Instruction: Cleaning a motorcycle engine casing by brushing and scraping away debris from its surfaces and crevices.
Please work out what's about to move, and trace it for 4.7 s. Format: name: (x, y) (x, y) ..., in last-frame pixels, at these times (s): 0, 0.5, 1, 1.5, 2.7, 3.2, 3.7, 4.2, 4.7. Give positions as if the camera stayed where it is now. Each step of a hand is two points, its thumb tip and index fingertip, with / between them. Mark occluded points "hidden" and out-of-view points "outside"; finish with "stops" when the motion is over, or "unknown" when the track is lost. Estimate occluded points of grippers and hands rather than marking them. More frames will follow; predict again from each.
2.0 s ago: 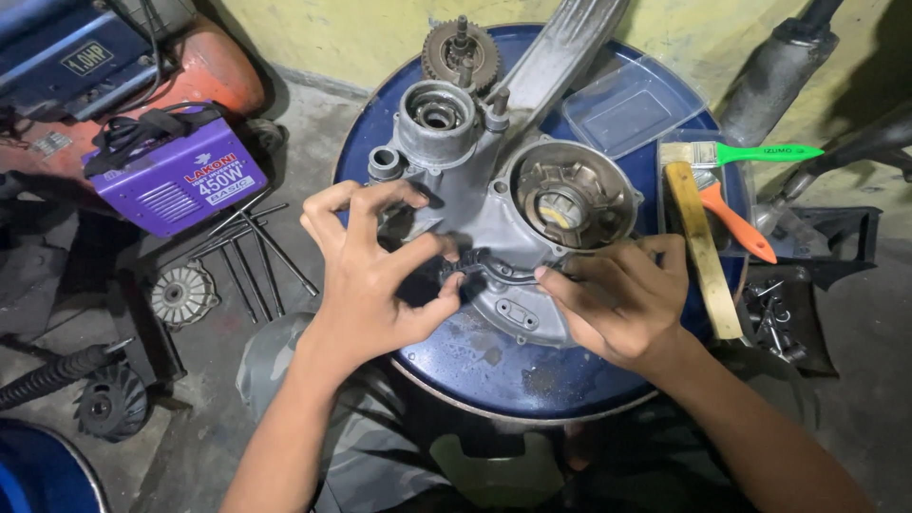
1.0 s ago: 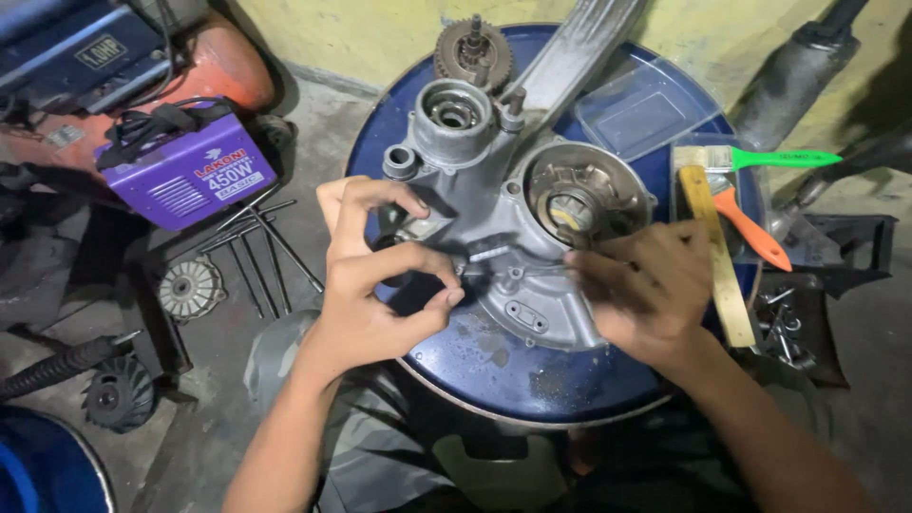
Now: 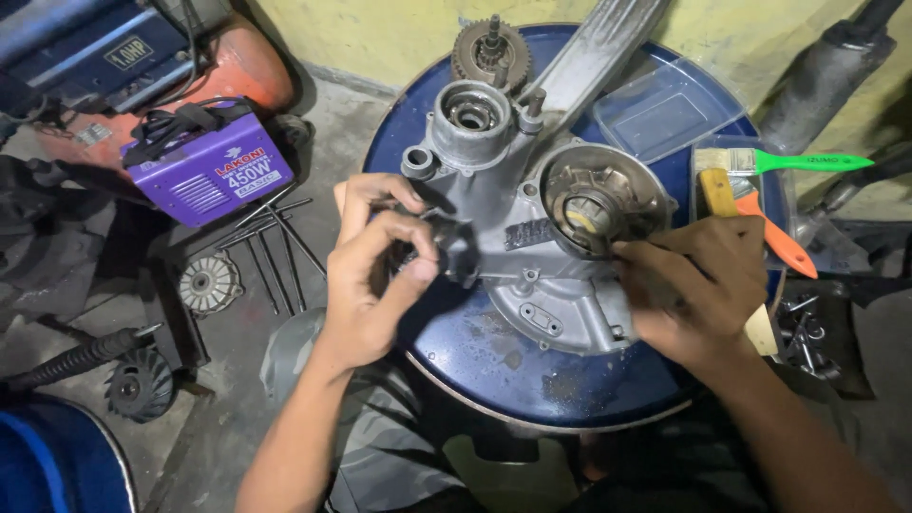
small black wire brush: (606, 248) (607, 243) (675, 209) (817, 166) (763, 199) (832, 243) (606, 294) (608, 314) (605, 328)
left hand: (432, 260)/(433, 261) (411, 275)/(404, 265) (408, 300)/(414, 302) (395, 288)/(417, 304) (449, 294)/(443, 305) (470, 319)/(458, 316) (463, 300)/(464, 299) (470, 302)/(475, 302) (475, 301)/(477, 298)
right hand: (633, 242)/(619, 247) (625, 246)/(623, 244) (680, 211)/(685, 211) (836, 172)/(844, 168) (784, 229)/(764, 190) (816, 224)/(813, 221) (630, 311)/(598, 304) (636, 326)/(618, 319) (633, 356)/(613, 337)

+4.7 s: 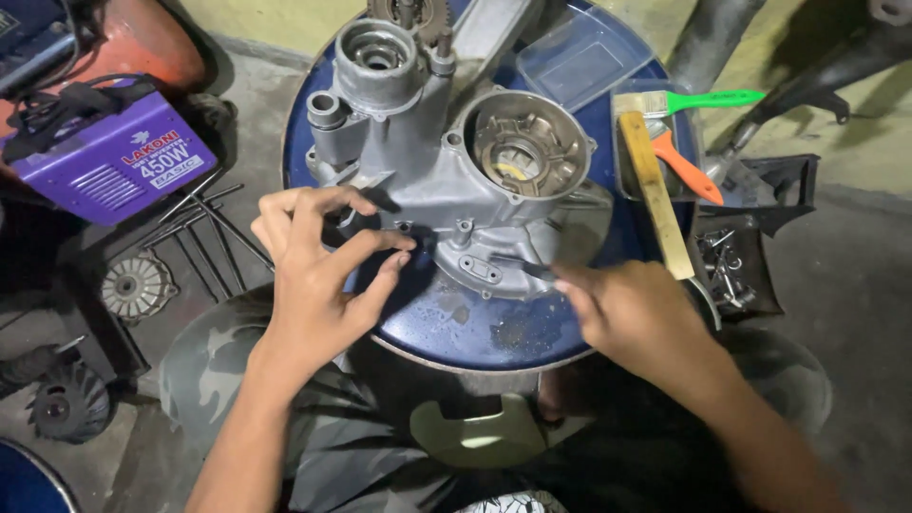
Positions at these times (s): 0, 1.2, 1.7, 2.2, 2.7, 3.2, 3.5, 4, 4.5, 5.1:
small black wire brush: (543, 271) (508, 274) (517, 290) (531, 312) (547, 309) (533, 327) (512, 323) (529, 329) (553, 324) (558, 263)
left hand: (407, 249)/(409, 247) (481, 235)/(488, 210) (440, 227)/(494, 186) (467, 283)/(494, 179) (454, 280)/(496, 182) (447, 273)/(495, 183) (459, 279)/(492, 184) (469, 284)/(495, 186) (492, 256)/(500, 183) (492, 259)/(504, 184)
right hand: (569, 292)/(552, 279) (534, 332)/(517, 284) (535, 350)/(523, 300) (558, 343)/(536, 315) (567, 340)/(549, 315) (560, 347)/(540, 331) (522, 353)/(522, 326) (548, 350)/(536, 332) (574, 350)/(557, 328) (573, 278)/(561, 257)

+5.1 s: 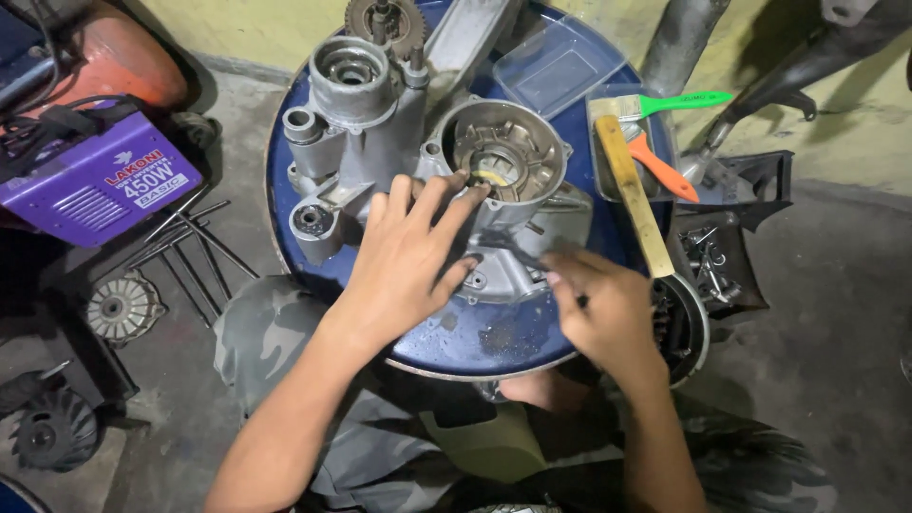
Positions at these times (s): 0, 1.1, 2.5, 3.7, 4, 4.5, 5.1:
small black wire brush: (539, 264) (539, 252) (420, 249) (625, 146) (630, 140) (675, 121) (649, 107)
long wooden-handled brush: (634, 195) (634, 195) (634, 195) (636, 194) (646, 183) (723, 119) (663, 118)
left hand: (473, 262)/(479, 188) (180, 257)/(230, 211) (347, 239)/(311, 198) (304, 249)/(294, 229) (297, 250)/(293, 235) (295, 247)/(292, 233) (297, 254)/(294, 242)
right hand: (554, 277)/(541, 257) (553, 261)/(549, 257) (467, 276)/(430, 258) (611, 193)/(646, 166) (634, 185)/(644, 160) (690, 146)/(687, 135) (664, 124)/(668, 125)

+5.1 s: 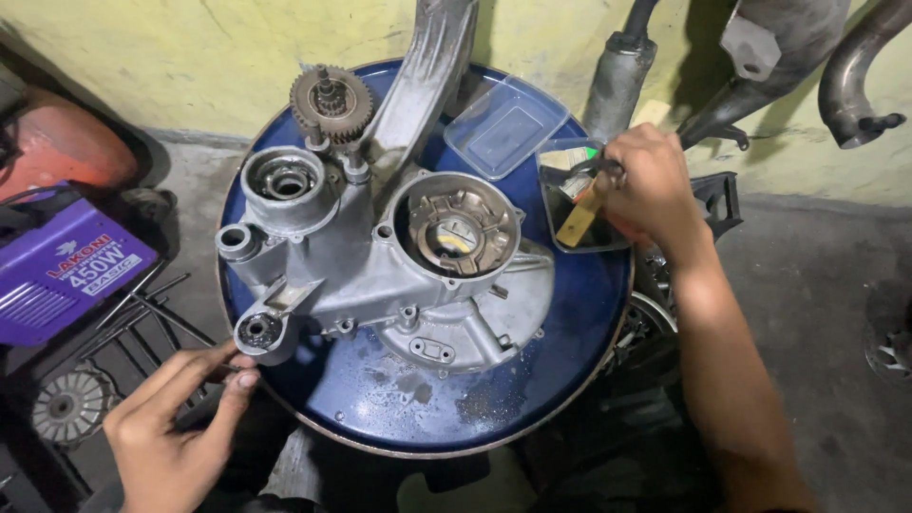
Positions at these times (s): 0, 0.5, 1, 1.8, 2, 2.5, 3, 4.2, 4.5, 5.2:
small black wire brush: (596, 165) (566, 152) (562, 117) (654, 132) (634, 149) (708, 119) (666, 236) (655, 207) (658, 168) (643, 147)
long wooden-handled brush: (610, 177) (597, 182) (597, 182) (596, 175) (597, 176) (633, 168) (655, 218) (650, 206) (648, 176) (632, 152)
green-handled paintbrush: (587, 155) (587, 160) (578, 122) (506, 113) stops
orange-handled paintbrush: (610, 217) (610, 217) (610, 217) (610, 217) (610, 217) (610, 217) (610, 217) (610, 217) (610, 217) (614, 166)
left hand: (248, 367)/(244, 354) (253, 360)/(245, 345) (246, 359)/(239, 346) (246, 362)/(241, 353) (244, 360)/(242, 365) (241, 362)/(237, 353) (208, 361)/(210, 383) (422, 312)/(418, 280) (426, 313)/(420, 279) (412, 326)/(404, 296)
right hand: (612, 180)/(616, 181) (577, 184)/(597, 168) (587, 122)/(581, 133) (617, 150)/(648, 158) (588, 190)/(631, 181) (632, 168)/(662, 141) (647, 220)/(660, 214) (624, 209)/(632, 220) (625, 176)/(631, 184) (619, 146)/(647, 134)

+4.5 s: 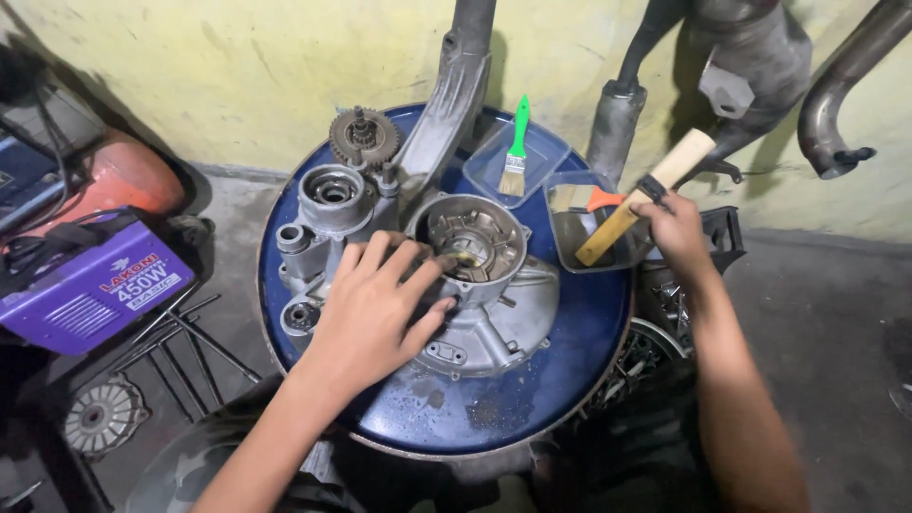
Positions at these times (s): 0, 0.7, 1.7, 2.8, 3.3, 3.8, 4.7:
small black wire brush: (656, 194) (641, 176) (658, 201) (622, 234) (578, 266) (529, 216) (458, 256)
long wooden-handled brush: (644, 198) (629, 178) (621, 202) stops
left hand: (447, 305)/(442, 275) (435, 313)/(429, 288) (433, 317)/(417, 308) (388, 303)/(373, 301) (429, 325)/(413, 303) (505, 407)/(517, 356) (472, 379)/(470, 319)
right hand: (625, 201)/(632, 208) (619, 174)/(645, 165) (634, 203)/(654, 218) (633, 243)/(617, 231) (576, 275)/(572, 262) (532, 219)/(520, 207) (453, 223)/(491, 235)

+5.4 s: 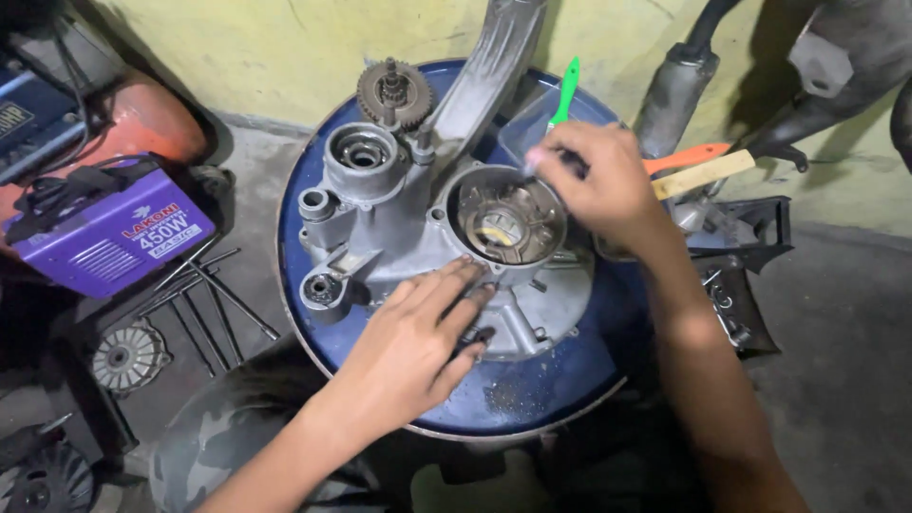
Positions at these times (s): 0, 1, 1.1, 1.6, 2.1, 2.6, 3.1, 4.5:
small black wire brush: (549, 161) (486, 194) (483, 196) (440, 236) (404, 232) (386, 261) (378, 264) (368, 275)
left hand: (486, 348)/(490, 290) (450, 311)/(464, 294) (372, 263)/(383, 233) (293, 213)/(294, 196) (286, 217)/(298, 193) (278, 215)/(296, 196) (276, 224)/(295, 195) (287, 218)/(295, 183)
right hand: (531, 151)/(540, 165) (471, 180)/(494, 186) (475, 182)/(488, 189) (439, 235)/(434, 232) (420, 242)/(418, 226) (434, 256)/(388, 260) (432, 286)/(383, 263) (390, 297)/(369, 283)

